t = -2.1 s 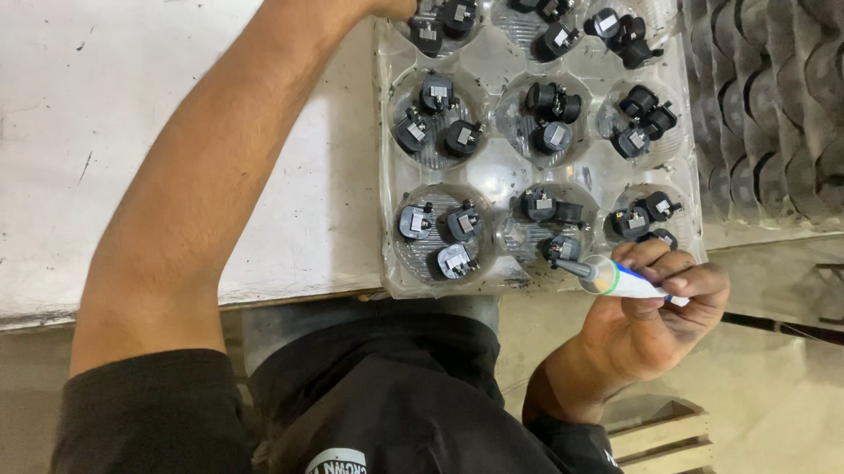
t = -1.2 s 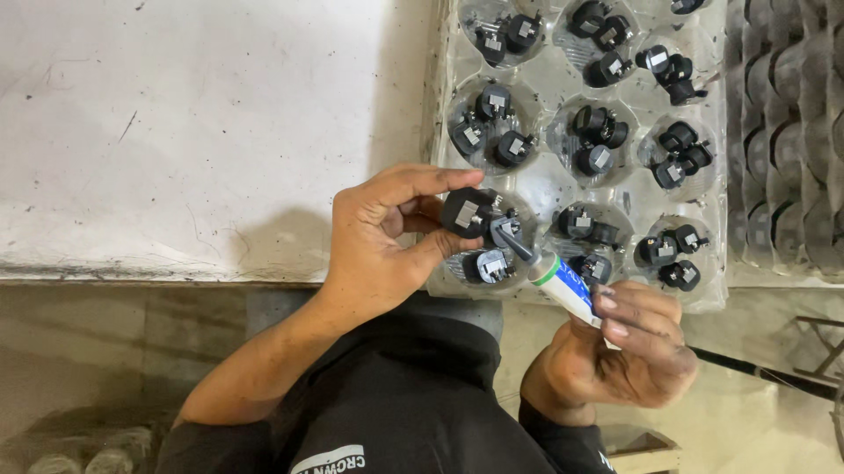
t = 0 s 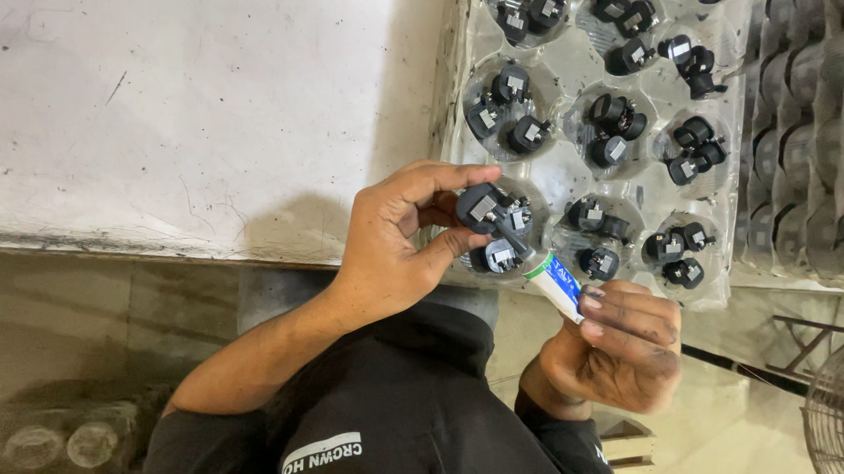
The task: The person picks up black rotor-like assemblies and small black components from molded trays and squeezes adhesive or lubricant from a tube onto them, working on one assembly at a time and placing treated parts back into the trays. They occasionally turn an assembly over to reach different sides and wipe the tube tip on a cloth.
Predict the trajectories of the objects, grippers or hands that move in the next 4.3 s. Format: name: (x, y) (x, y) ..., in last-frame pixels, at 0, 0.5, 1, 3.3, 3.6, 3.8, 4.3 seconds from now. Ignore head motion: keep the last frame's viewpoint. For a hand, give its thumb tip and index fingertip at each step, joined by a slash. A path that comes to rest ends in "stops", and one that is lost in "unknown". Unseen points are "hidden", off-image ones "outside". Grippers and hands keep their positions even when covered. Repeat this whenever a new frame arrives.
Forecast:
white and blue adhesive tube: (557, 283) (560, 277) (551, 261) (662, 307) (655, 303) (624, 298) (552, 304)
small black coil component: (480, 208) (474, 214) (484, 219) hidden hidden outside outside
small black coil component: (513, 24) (513, 24) (513, 24) hidden hidden (504, 164) (467, 220)
right hand: (579, 293)/(601, 323) (580, 288)/(609, 323) (577, 273)/(601, 306) (681, 334)/(714, 356) (666, 318)/(707, 341) (640, 316)/(679, 331) (563, 314)/(597, 338)

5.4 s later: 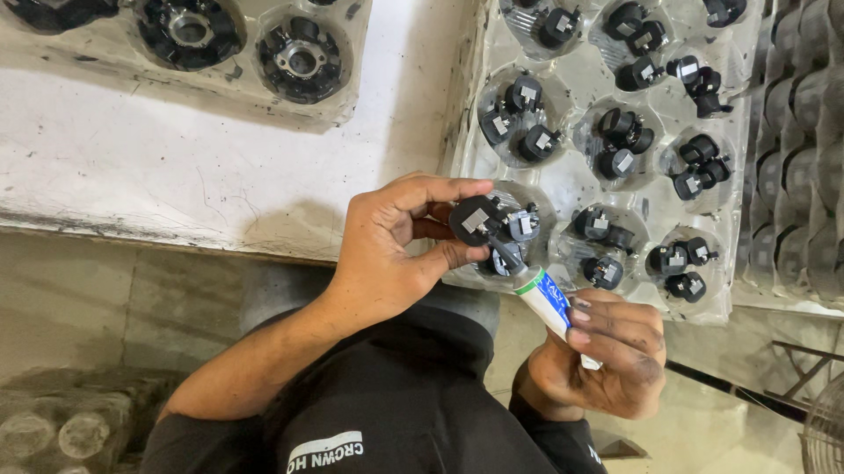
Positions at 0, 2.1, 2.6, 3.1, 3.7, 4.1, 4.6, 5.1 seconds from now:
white and blue adhesive tube: (545, 299) (639, 323) (642, 304) (575, 276) (568, 259) (483, 274) (451, 296) (453, 291)
small black coil component: (475, 220) hidden hidden (519, 9) stops
round black stator assembly: (299, 61) (299, 61) (299, 61) (315, 71) (328, 72) (315, 165) (349, 212) (354, 217)
right hand: (558, 305)/(583, 330) (656, 348)/(690, 369) (649, 332)/(680, 352) (595, 296)/(629, 307) (570, 275)/(603, 268) (504, 297)/(538, 297) (467, 302)/(481, 319) (482, 299)/(483, 313)

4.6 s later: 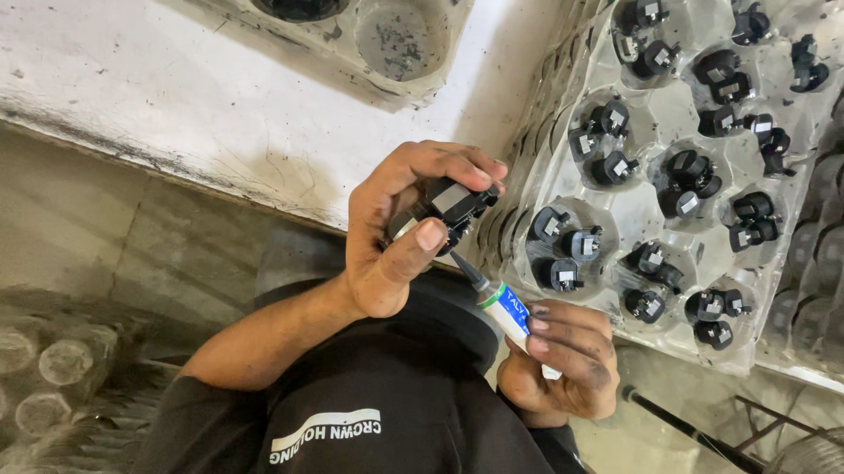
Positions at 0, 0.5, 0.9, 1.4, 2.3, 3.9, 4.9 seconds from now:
white and blue adhesive tube: (508, 311) (509, 306) (510, 306) (519, 294) (505, 289) (575, 281) (527, 299)
round black stator assembly: (443, 213) (439, 219) (439, 210) (431, 208) (432, 207) hidden (404, 36)
round black stator assembly: hidden hidden hidden hidden hidden outside (470, 219)
left hand: (437, 229)/(468, 183) (451, 233)/(477, 194) (438, 218)/(466, 185) (387, 189)/(433, 162) (388, 172)/(443, 157) (511, 33)/(488, 33) (463, 236)/(504, 175)
right hand: (520, 320)/(539, 340) (534, 319)/(539, 334) (535, 320)/(540, 336) (526, 308)/(552, 330) (512, 293)/(537, 316) (581, 292)/(618, 316) (551, 307)/(570, 336)

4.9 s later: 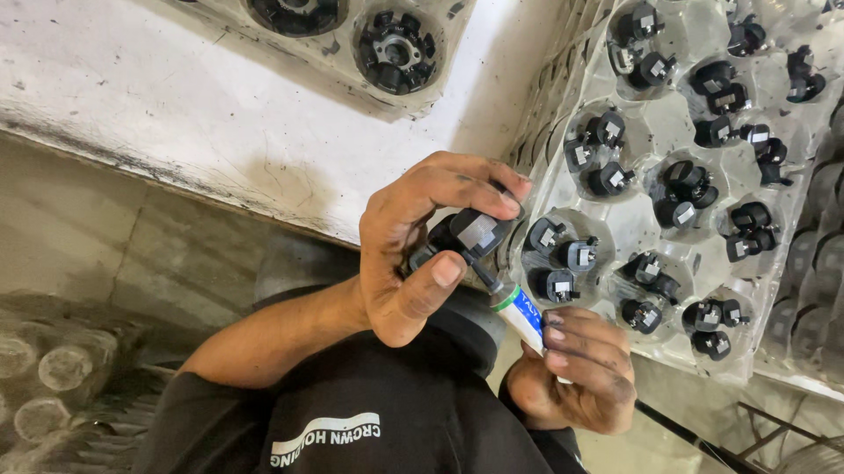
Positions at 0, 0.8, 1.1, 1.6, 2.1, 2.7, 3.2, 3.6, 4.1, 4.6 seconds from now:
white and blue adhesive tube: (521, 316) (527, 322) (528, 320) (560, 315) (528, 302) (572, 301) (579, 303) (579, 293) (567, 295) (506, 315)
round black stator assembly: (462, 240) (469, 230) (445, 225) (446, 218) (451, 221) (438, 59) (441, 23) outside stops
round black stator assembly: (295, 11) (295, 11) (295, 11) (295, 11) (295, 11) (295, 11) (295, 11) (305, 35) (317, 63) (379, 200)
left hand: (452, 261)/(494, 199) (444, 233)/(483, 195) (404, 214)/(445, 182) (411, 196)/(459, 166) (414, 195)/(461, 179) outside unknown
right hand: (545, 324)/(564, 354) (538, 330)/(563, 359) (539, 331)/(570, 361) (580, 333)/(598, 358) (554, 314)/(562, 344) (586, 308)/(617, 335) (594, 317)/(622, 333) (580, 303)/(615, 321) (565, 308)/(605, 320) (515, 321)/(550, 344)

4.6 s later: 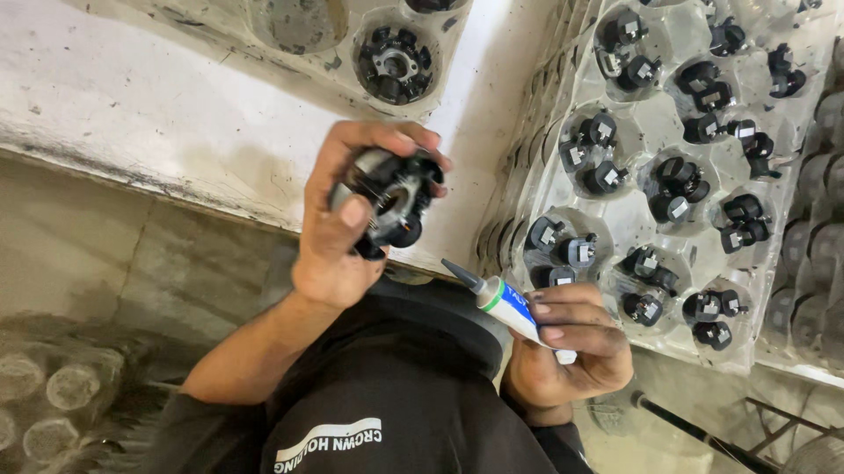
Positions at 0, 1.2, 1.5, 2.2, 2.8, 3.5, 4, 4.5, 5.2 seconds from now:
white and blue adhesive tube: (512, 308) (503, 308) (503, 307) (504, 293) (506, 277) (571, 294) (616, 276) (599, 271) (519, 286)
round black stator assembly: (388, 200) (438, 227) (431, 229) (427, 222) (412, 198) (304, 31) stops
left hand: (357, 204)/(397, 143) (425, 237)/(457, 198) (390, 215)/(432, 194) (378, 194)/(427, 172) (358, 167)/(414, 152) unknown
right hand: (520, 314)/(555, 334) (529, 314)/(542, 333) (515, 306)/(542, 333) (510, 294)/(541, 320) (516, 282)/(548, 304) (603, 309)/(618, 302) (643, 294)/(646, 286) (605, 284)/(625, 277) (522, 294)/(558, 325)

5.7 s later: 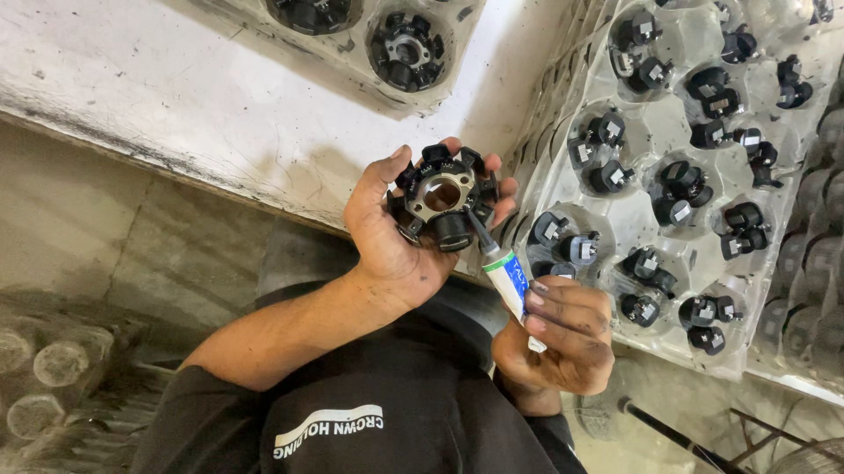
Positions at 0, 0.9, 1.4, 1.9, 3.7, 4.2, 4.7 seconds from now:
white and blue adhesive tube: (509, 282) (517, 295) (504, 299) (504, 296) (538, 272) (608, 293) (627, 265)
round black stator assembly: (443, 196) (431, 172) (435, 212) (438, 202) hidden hidden hidden
left hand: (398, 152)/(454, 147) (391, 150)/(439, 118) (430, 238)/(470, 168) (433, 219)/(467, 161) unknown
right hand: (522, 294)/(539, 320) (529, 290)/(564, 323) (529, 300)/(546, 329) (528, 310)/(545, 326) (566, 302)/(593, 297) (622, 303)/(640, 293) (658, 289)/(649, 274)

